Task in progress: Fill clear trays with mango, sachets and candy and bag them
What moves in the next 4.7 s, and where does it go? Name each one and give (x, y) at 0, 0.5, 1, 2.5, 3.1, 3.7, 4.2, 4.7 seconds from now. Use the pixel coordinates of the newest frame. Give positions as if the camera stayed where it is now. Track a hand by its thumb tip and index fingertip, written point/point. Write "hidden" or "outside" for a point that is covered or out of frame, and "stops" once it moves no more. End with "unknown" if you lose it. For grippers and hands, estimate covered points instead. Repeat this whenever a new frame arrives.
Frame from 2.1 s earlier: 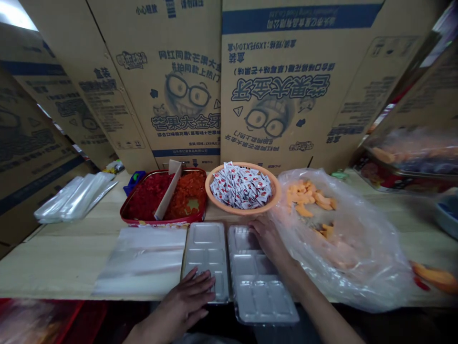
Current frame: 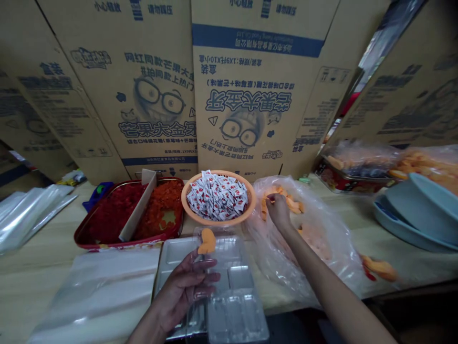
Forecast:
clear plastic compartment tray: (206, 266) (193, 265) (190, 262) (137, 260) (114, 270) (81, 276) (60, 269) (64, 255)
orange mango piece: (208, 241) (197, 237) (187, 238) (131, 239) (106, 247) (62, 260) (29, 263) (42, 248)
orange mango piece: (272, 198) (256, 191) (196, 231) (145, 230) (121, 236) (84, 245) (51, 247) (59, 236)
white and red sachet: hidden hidden hidden (138, 261) (112, 269) (64, 288) (36, 283) (52, 262)
white and red sachet: hidden hidden hidden hidden (179, 212) (96, 263) (68, 258) (75, 245)
left hand: (204, 277)/(202, 255) (196, 272)/(194, 247) (188, 271)/(185, 246) (137, 277)/(137, 245) (110, 287)/(113, 252) (55, 309)/(65, 269) (31, 295)/(34, 269) (49, 275)/(57, 251)
right hand: (268, 201)/(265, 199) (252, 194)/(253, 190) (195, 227)/(197, 228) (207, 206)/(210, 203) (178, 211)/(177, 212) (118, 232)/(103, 238) (124, 225)/(116, 216) (120, 220)/(121, 217)

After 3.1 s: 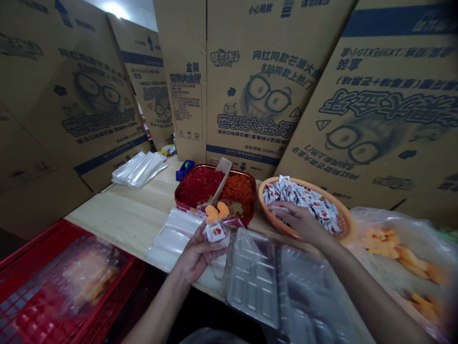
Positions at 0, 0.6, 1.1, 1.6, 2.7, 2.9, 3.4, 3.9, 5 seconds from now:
clear plastic compartment tray: (218, 234) (196, 227) (174, 213) (178, 205) stops
orange mango piece: (212, 213) (185, 210) (161, 201) (167, 195) stops
orange mango piece: (223, 209) (197, 204) (171, 196) (176, 191) stops
white and red sachet: (215, 232) (185, 229) (163, 216) (171, 207) stops
white and red sachet: (272, 209) (204, 222) (179, 208) (184, 201) stops
left hand: (219, 245)/(213, 219) (185, 241)/(183, 215) (164, 223)/(160, 206) (171, 214)/(172, 200) stops
right hand: (274, 208)/(267, 208) (223, 205)/(212, 205) (203, 198)/(196, 189) (200, 193)/(201, 192) (199, 196)/(195, 190) (212, 183)/(207, 175) (234, 210)/(232, 201) (218, 196)/(217, 193) (193, 207)/(190, 206)

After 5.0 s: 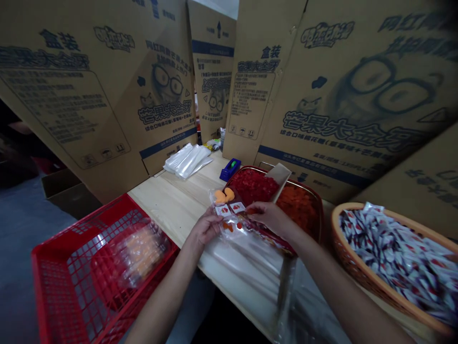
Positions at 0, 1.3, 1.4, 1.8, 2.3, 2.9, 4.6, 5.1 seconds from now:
clear plastic compartment tray: (231, 211) (232, 212) (232, 212) (230, 212) (232, 214) (230, 214) (251, 228) (234, 219)
orange mango piece: (220, 197) (221, 197) (221, 196) (220, 198) (220, 199) (218, 198) (238, 207) (220, 203)
orange mango piece: (230, 194) (230, 195) (230, 194) (229, 195) (230, 196) (229, 195) (251, 205) (232, 200)
white and red sachet: (223, 210) (224, 211) (224, 211) (222, 211) (223, 213) (221, 213) (239, 226) (223, 219)
white and red sachet: (238, 207) (238, 208) (239, 207) (237, 207) (238, 210) (237, 209) (259, 223) (242, 214)
small red candy: (240, 226) (239, 227) (239, 225) (238, 226) (239, 230) (239, 231) (261, 246) (243, 236)
small orange candy: (228, 226) (228, 227) (228, 227) (226, 227) (227, 230) (226, 232) (244, 247) (229, 238)
small orange candy: hidden (247, 221) (248, 221) (247, 224) (248, 229) (250, 229) (274, 244) (253, 231)
left hand: (224, 219)/(224, 202) (225, 219)/(224, 201) (225, 218)/(224, 201) (223, 220)/(222, 201) (223, 223)/(222, 203) (222, 224)/(221, 203) (241, 238)/(238, 213) (224, 230)/(221, 207)
right hand: (247, 217)/(244, 214) (250, 215)/(246, 217) (251, 213)/(245, 214) (292, 218)/(287, 218) (247, 220)/(246, 223) (253, 226)/(252, 232) unknown

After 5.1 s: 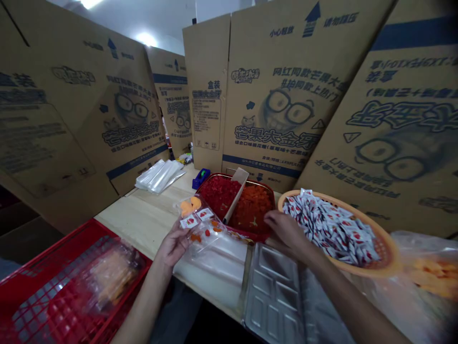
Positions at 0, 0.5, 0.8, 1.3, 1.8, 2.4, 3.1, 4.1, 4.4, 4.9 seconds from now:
clear plastic compartment tray: (199, 220) (192, 218) (196, 221) (198, 235) (200, 238) (195, 243) (206, 259) (241, 279) (300, 281) (319, 288)
orange mango piece: (185, 208) (179, 207) (183, 208) (184, 218) (186, 223) (184, 228) (195, 235) (229, 241) (292, 237) (311, 241)
orange mango piece: (196, 204) (188, 202) (192, 203) (196, 213) (198, 218) (195, 223) (207, 232) (245, 245) (312, 249) (335, 256)
white and red sachet: (190, 222) (184, 220) (187, 222) (187, 234) (188, 240) (186, 246) (195, 258) (228, 270) (285, 260) (302, 263)
white and red sachet: (205, 214) (198, 212) (202, 215) (204, 226) (205, 232) (203, 238) (213, 252) (252, 274) (315, 279) (337, 288)
small red candy: (208, 233) (201, 229) (205, 232) (207, 249) (208, 257) (205, 263) (211, 283) (246, 314) (299, 308) (312, 311)
small orange candy: (195, 238) (190, 234) (194, 238) (194, 254) (194, 261) (192, 267) (196, 284) (226, 306) (277, 289) (290, 289)
small orange candy: (216, 227) (210, 225) (214, 227) (218, 245) (220, 254) (217, 259) (224, 284) (265, 320) (322, 330) (337, 336)
clear plastic tray lid: (275, 291) (275, 291) (275, 291) (275, 291) (274, 296) (274, 295) (224, 260) (242, 277) (300, 279) (316, 286)
clear plastic bag: (215, 268) (215, 268) (215, 268) (215, 268) (215, 268) (215, 268) (215, 268) (215, 268) (215, 268) (211, 259)
left hand: (190, 231)/(188, 212) (185, 227)/(182, 210) (188, 231)/(185, 212) (186, 245)/(186, 223) (188, 252)/(188, 228) (187, 258)/(185, 234) (191, 260)/(193, 240) (217, 259)/(224, 246) (214, 251)/(214, 238) (209, 246)/(208, 244)
right hand: (271, 221)/(268, 224) (256, 220)/(252, 224) (234, 213)/(231, 214) (249, 227)/(244, 223) (272, 247)/(269, 241) (270, 245)/(268, 247) (232, 220)/(231, 224) (249, 266)/(250, 257) (313, 271)/(318, 260) (334, 281)/(339, 266)

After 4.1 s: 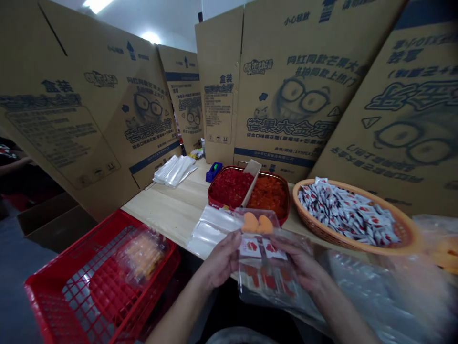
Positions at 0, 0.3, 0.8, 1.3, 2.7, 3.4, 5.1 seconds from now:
clear plastic compartment tray: (263, 254) (319, 256) (336, 261) (282, 246) (297, 193) (263, 216) (182, 236)
orange mango piece: (250, 223) (308, 218) (324, 220) (277, 208) (309, 174) (262, 187) (177, 214)
orange mango piece: (266, 226) (329, 228) (348, 232) (296, 217) (324, 185) (280, 192) (190, 213)
white and red sachet: (250, 247) (303, 238) (318, 240) (270, 235) (288, 181) (252, 208) (173, 238)
white and red sachet: (274, 249) (333, 253) (352, 260) (295, 246) (306, 199) (275, 216) (190, 237)
small red candy: (270, 282) (319, 278) (330, 280) (278, 272) (280, 203) (259, 236) (183, 262)
small orange candy: (252, 275) (297, 263) (309, 263) (259, 257) (270, 190) (245, 233) (171, 259)
small orange candy: (288, 286) (340, 295) (352, 299) (293, 286) (288, 217) (274, 244) (197, 262)
clear plastic tray lid: (263, 254) (321, 256) (341, 262) (290, 248) (304, 194) (267, 217) (182, 236)
clear plastic bag: (215, 237) (215, 237) (249, 243) (244, 246) (248, 248) (258, 278) (182, 237)
left hand: (241, 237)/(246, 227) (234, 234)/(233, 223) (229, 229)/(229, 227) (260, 244)/(257, 241) (255, 248)/(242, 247) (249, 232)/(248, 233) (176, 201)/(176, 203)
right hand: (271, 243)/(271, 236) (332, 246)/(337, 238) (354, 254)/(358, 242) (310, 239)/(307, 231) (321, 197)/(325, 195) (288, 213)/(288, 211) (283, 208)/(280, 200)

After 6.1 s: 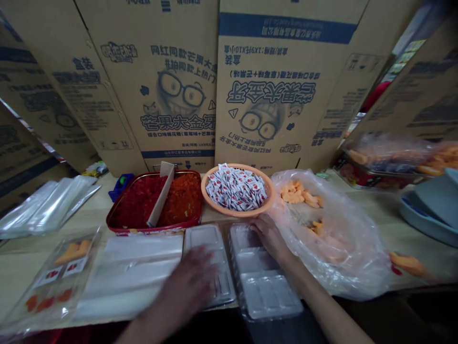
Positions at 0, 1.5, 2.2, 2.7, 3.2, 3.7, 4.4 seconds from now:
clear plastic compartment tray: (263, 270) (250, 245) (217, 238) (198, 240) (178, 247) (169, 252) (116, 250)
white and red sachet: hidden hidden (221, 204) (202, 227) (177, 256) (162, 265) (101, 265)
white and red sachet: hidden hidden (224, 199) (203, 210) (178, 231) (179, 234) (130, 242)
left hand: (211, 287)/(213, 268) (247, 246)/(236, 246) (217, 246)/(209, 226) (196, 253)/(191, 226) (165, 242)/(174, 230) (147, 253)/(157, 238) (83, 259)/(94, 245)

